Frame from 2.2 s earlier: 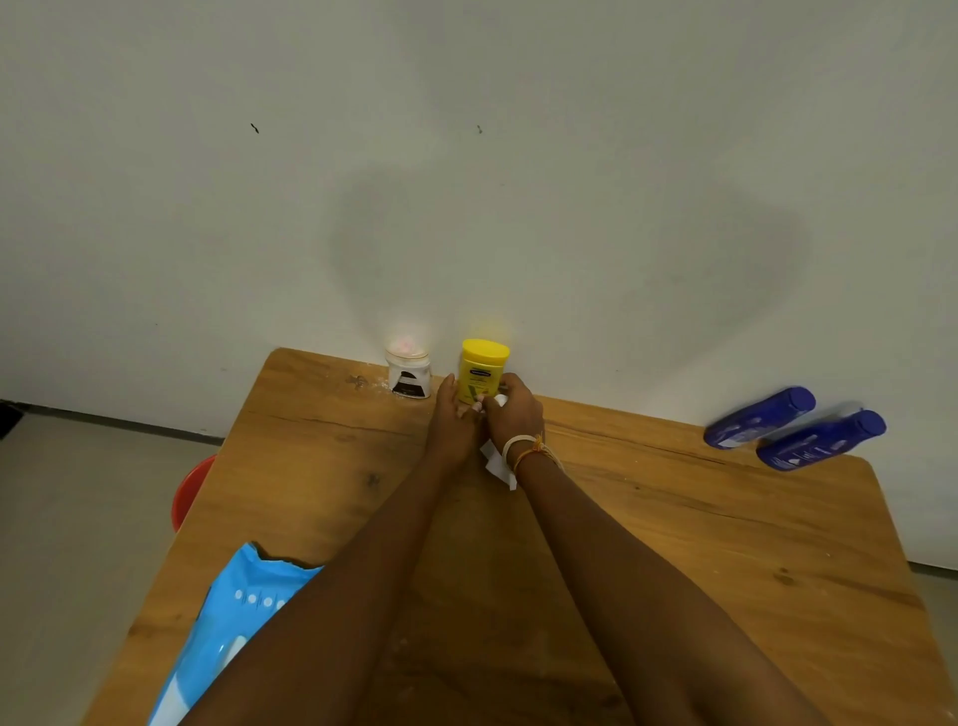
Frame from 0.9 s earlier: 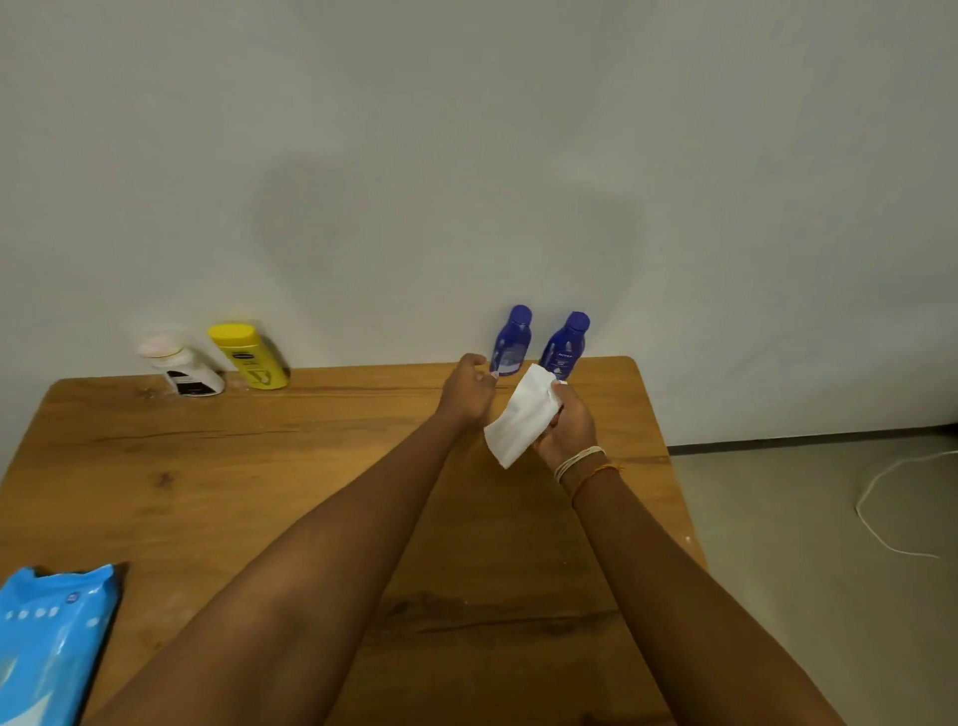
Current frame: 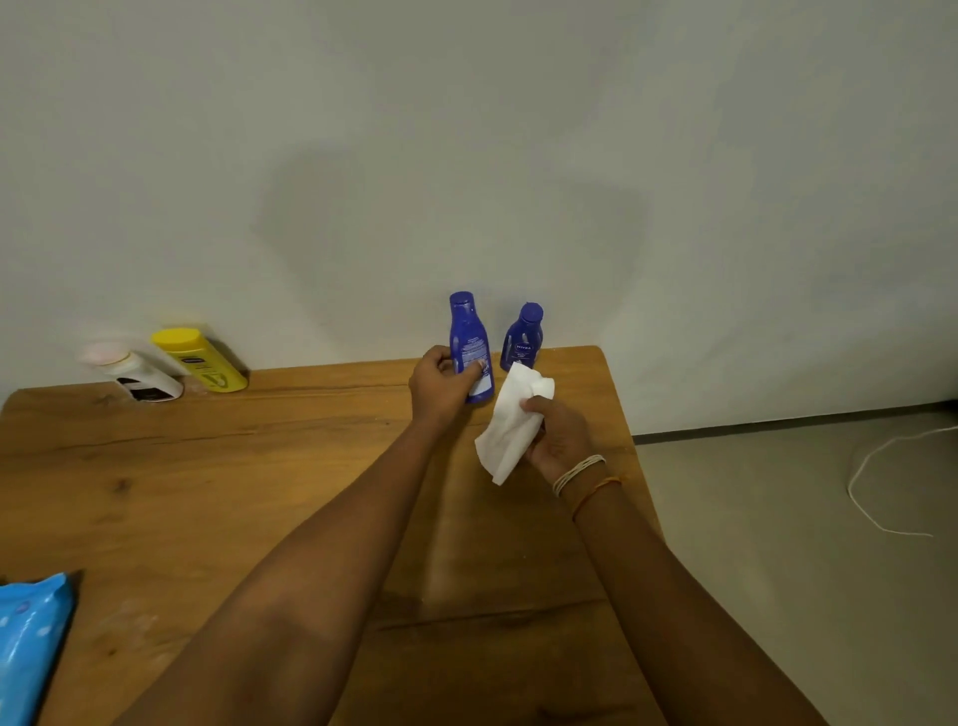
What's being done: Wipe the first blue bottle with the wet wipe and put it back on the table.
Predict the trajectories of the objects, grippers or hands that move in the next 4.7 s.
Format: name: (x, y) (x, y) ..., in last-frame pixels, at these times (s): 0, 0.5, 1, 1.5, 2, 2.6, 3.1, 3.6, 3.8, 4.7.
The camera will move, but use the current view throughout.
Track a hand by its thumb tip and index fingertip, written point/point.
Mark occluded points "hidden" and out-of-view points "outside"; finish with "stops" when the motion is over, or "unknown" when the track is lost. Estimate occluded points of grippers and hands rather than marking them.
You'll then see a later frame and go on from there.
white wet wipe: (510, 421) (463, 457) (431, 406) (306, 355) (228, 497) (231, 322) (218, 481) (198, 444) (207, 514) (148, 496)
blue lotion bottle: (470, 347) (402, 419) (344, 436) (327, 447) (314, 371) (271, 387) (244, 370) (234, 348) (225, 358) (219, 398)
left hand: (482, 361)/(455, 350) (411, 442)/(397, 409) (293, 441)/(369, 455) (286, 444)/(356, 439) (211, 395)/(330, 420) (232, 391)/(298, 390) (197, 382)/(285, 380) (182, 372)/(266, 363) (183, 377)/(243, 380) (182, 387)/(268, 401)
right hand: (517, 402)/(530, 395) (474, 437)/(478, 412) (464, 393)/(437, 395) (333, 405)/(323, 341) (197, 582)/(183, 541) (268, 382)/(262, 315) (267, 489)/(238, 428) (234, 520)/(205, 434) (257, 537)/(231, 488) (227, 525)/(172, 489)

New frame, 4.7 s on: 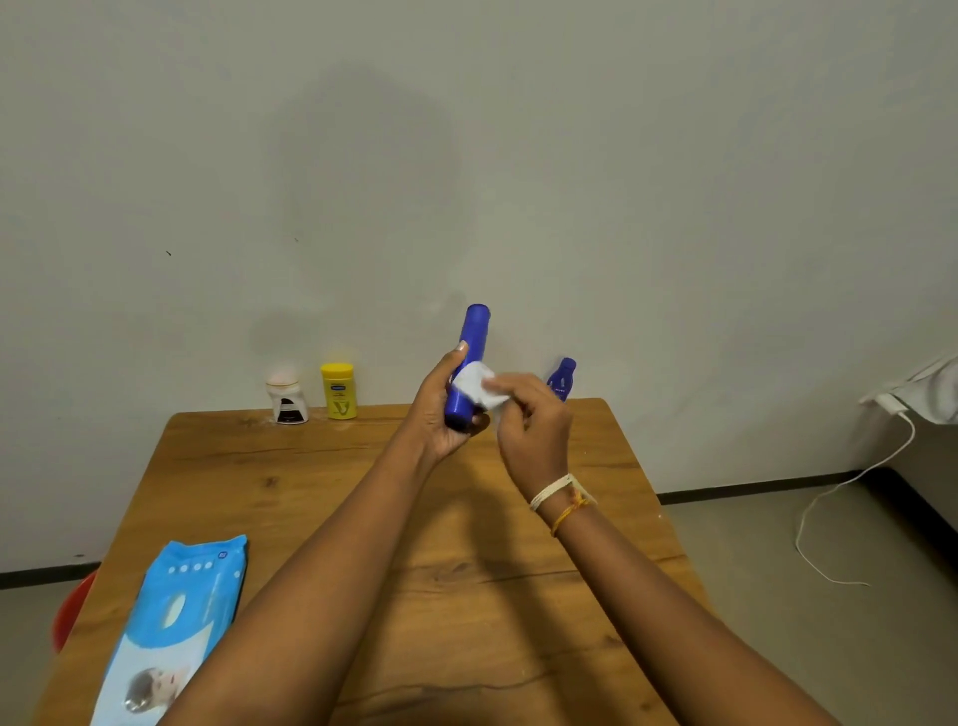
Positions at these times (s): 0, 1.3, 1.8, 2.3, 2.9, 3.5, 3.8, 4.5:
white wet wipe: (477, 385) (468, 368) (506, 355) (478, 430) (463, 385) (472, 342) (475, 427) (513, 432)
blue lotion bottle: (467, 364) (467, 365) (480, 380) (464, 378) (462, 369) (472, 380) (459, 378) (457, 384)
left hand: (471, 349)/(487, 368) (458, 346)/(486, 359) (470, 360)/(493, 365) (464, 348)/(481, 371) (446, 351)/(484, 362) (453, 357)/(484, 361) (434, 355)/(471, 368) (448, 357)/(469, 366)
right hand: (514, 397)/(491, 381) (483, 403)/(472, 365) (522, 365)/(507, 339) (506, 454)/(483, 424) (477, 419)/(458, 390) (482, 383)/(482, 345) (491, 457)/(477, 424) (525, 448)/(527, 421)

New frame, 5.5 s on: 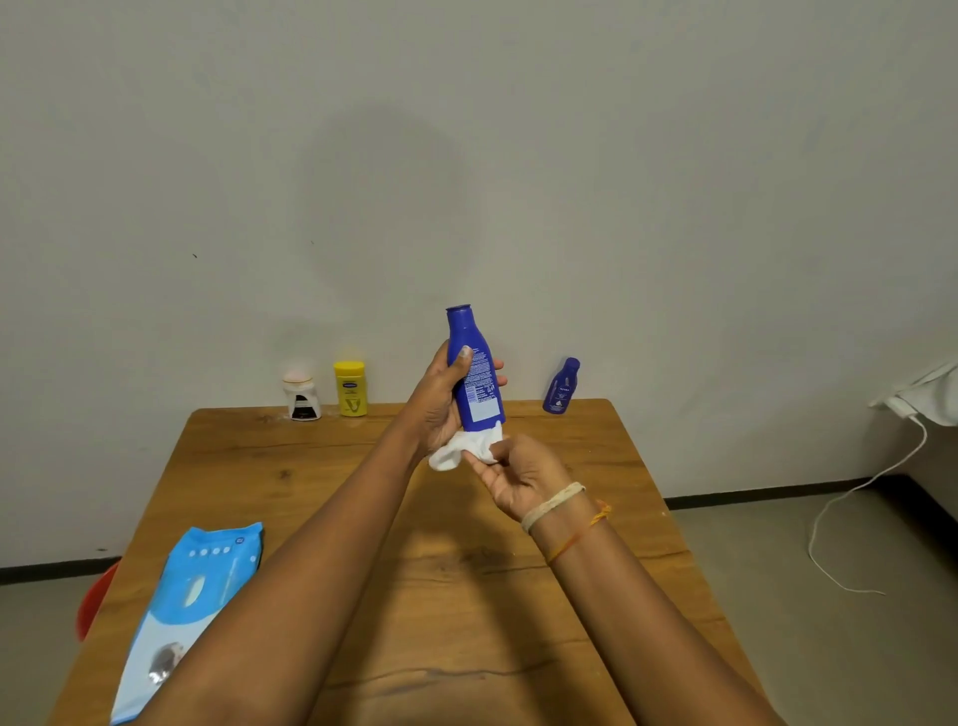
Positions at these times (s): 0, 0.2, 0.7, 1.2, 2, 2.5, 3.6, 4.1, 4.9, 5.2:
white wet wipe: (465, 446) (522, 394) (495, 341) (506, 339) (506, 372) (506, 352) (474, 366) (495, 363) (460, 411) (481, 343)
blue lotion bottle: (474, 371) (471, 387) (477, 413) (485, 403) (476, 391) (482, 416) (472, 383) (467, 375) (450, 365) (468, 380)
left hand: (471, 352)/(480, 344) (471, 363)/(486, 356) (489, 372)/(509, 394) (502, 385)/(507, 378) (493, 387)/(497, 373) (500, 396)/(503, 409) (473, 345)/(497, 358) (461, 338)/(487, 353) (451, 336)/(467, 353) (453, 346)/(486, 352)
right hand: (485, 452)/(481, 435) (532, 411)/(528, 384) (507, 343)/(490, 328) (531, 351)/(514, 324) (514, 375)/(512, 355) (514, 348)/(493, 349) (482, 393)/(481, 349) (524, 381)/(509, 346) (482, 432)/(472, 401) (504, 352)/(490, 326)

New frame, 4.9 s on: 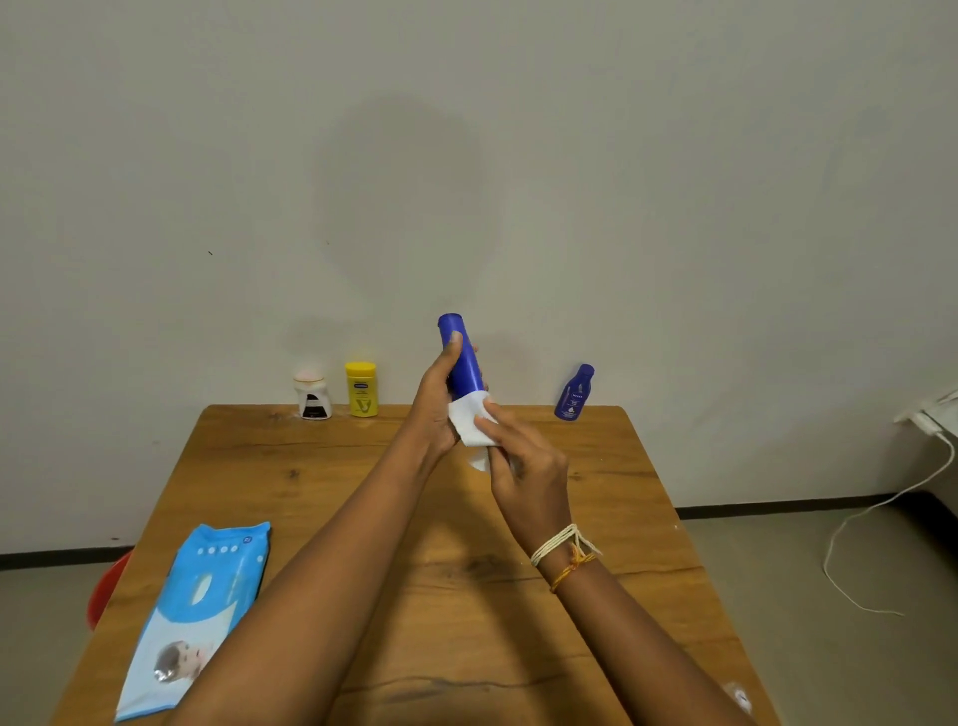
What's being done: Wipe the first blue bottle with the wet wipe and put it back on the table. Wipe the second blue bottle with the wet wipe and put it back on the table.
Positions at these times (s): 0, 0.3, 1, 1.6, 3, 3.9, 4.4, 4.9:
white wet wipe: (472, 421) (495, 351) (505, 414) (536, 436) (549, 422) (549, 433) (576, 433) (601, 444)
blue lotion bottle: (463, 371) (480, 387) (472, 374) (504, 386) (543, 388) stops
left hand: (464, 342)/(480, 359) (466, 353)/(500, 360) (450, 351)/(485, 350) (501, 359)/(503, 358) (539, 407)/(526, 397) (538, 418)/(524, 401) (552, 417)/(541, 413) (588, 405)/(561, 396)
right hand: (494, 442)/(484, 411) (519, 361)/(505, 334) (513, 430)/(530, 401) (535, 419)/(529, 420) (547, 411)/(551, 413) (545, 426)/(552, 427) (576, 429)/(584, 429) (600, 440)/(603, 447)

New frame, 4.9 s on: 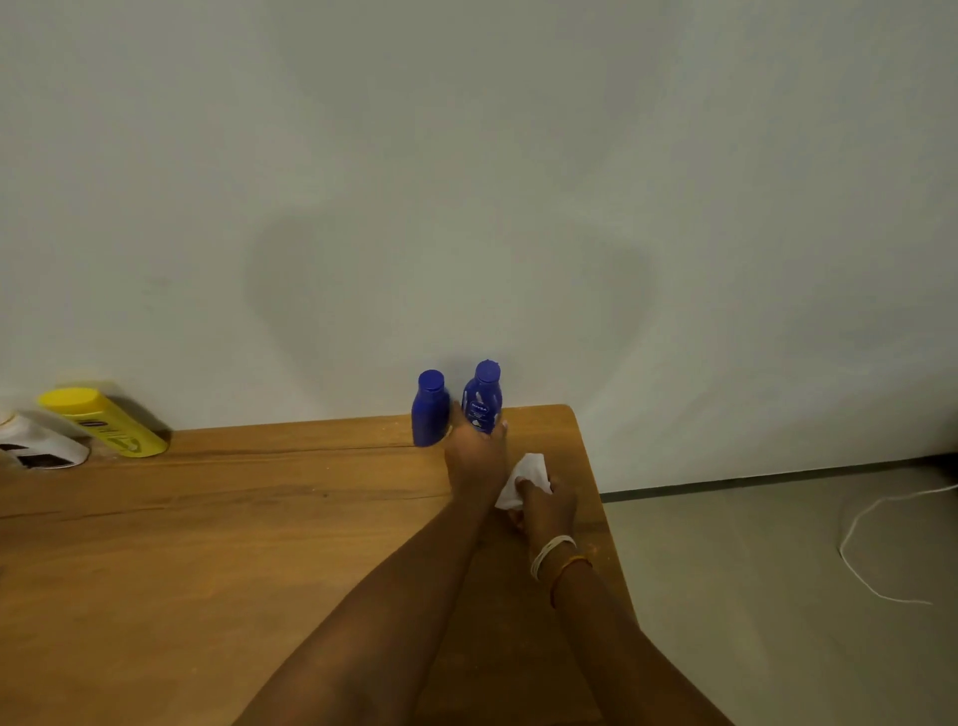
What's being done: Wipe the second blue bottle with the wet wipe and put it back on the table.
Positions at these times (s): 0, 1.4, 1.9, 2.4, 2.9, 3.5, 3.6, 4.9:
white wet wipe: (524, 477) outside outside outside outside outside outside outside
blue Nivea lotion bottle: (482, 398) (145, 629) outside outside outside outside outside outside
left hand: (502, 420)/(465, 402) (80, 617)/(207, 604) outside outside outside outside outside outside
right hand: (520, 475)/(529, 478) (173, 717)/(196, 711) outside outside outside outside outside outside

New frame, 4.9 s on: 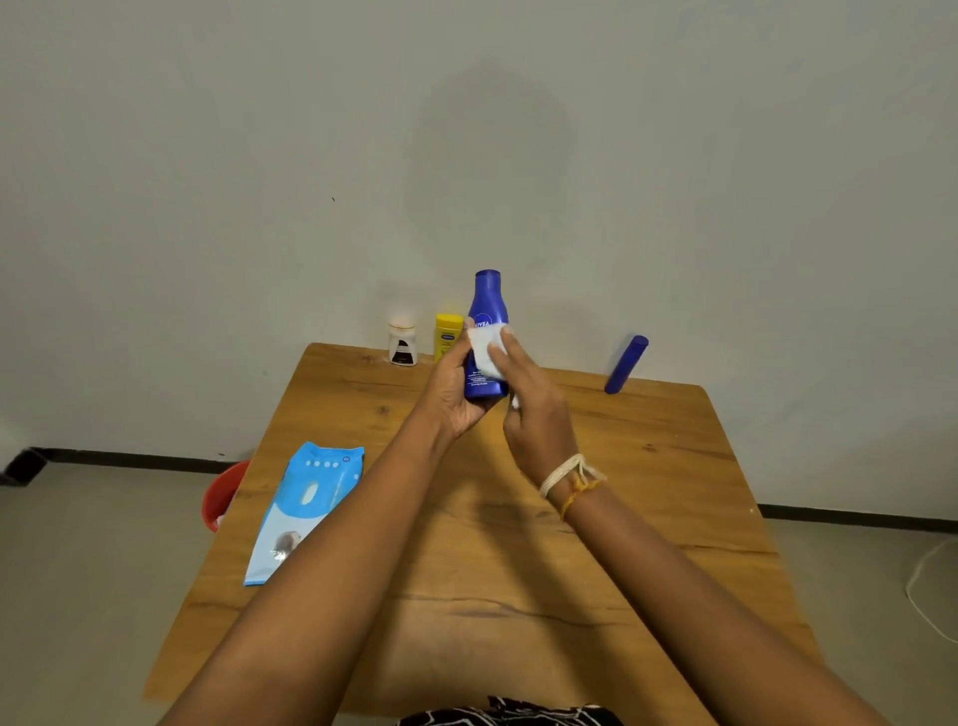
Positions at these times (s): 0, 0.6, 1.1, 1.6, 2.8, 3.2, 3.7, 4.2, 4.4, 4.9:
white wet wipe: (486, 349) (494, 325) (528, 317) (503, 400) (544, 338) (525, 332) (547, 318) (556, 350) (548, 345) (539, 339)
blue Nivea lotion bottle: (486, 334) (495, 357) (501, 355) (496, 354) (502, 383) (506, 379) (518, 388) (509, 393) (516, 389) (502, 373)
left hand: (475, 323)/(501, 333) (488, 328)/(517, 335) (494, 328)/(520, 335) (478, 336)/(509, 339) (493, 354)/(518, 366) (506, 355)/(508, 361) (509, 361)/(526, 369) (497, 364)/(521, 373) (510, 354)/(530, 377) (500, 332)/(526, 353)
right hand: (513, 394)/(496, 341) (512, 375)/(503, 321) (548, 355)/(537, 307) (527, 430)/(507, 395) (535, 331)/(521, 337) (514, 373)/(526, 321) (550, 343)/(552, 307) (578, 360)/(577, 334) (541, 359)/(531, 355) (519, 335)/(525, 324)

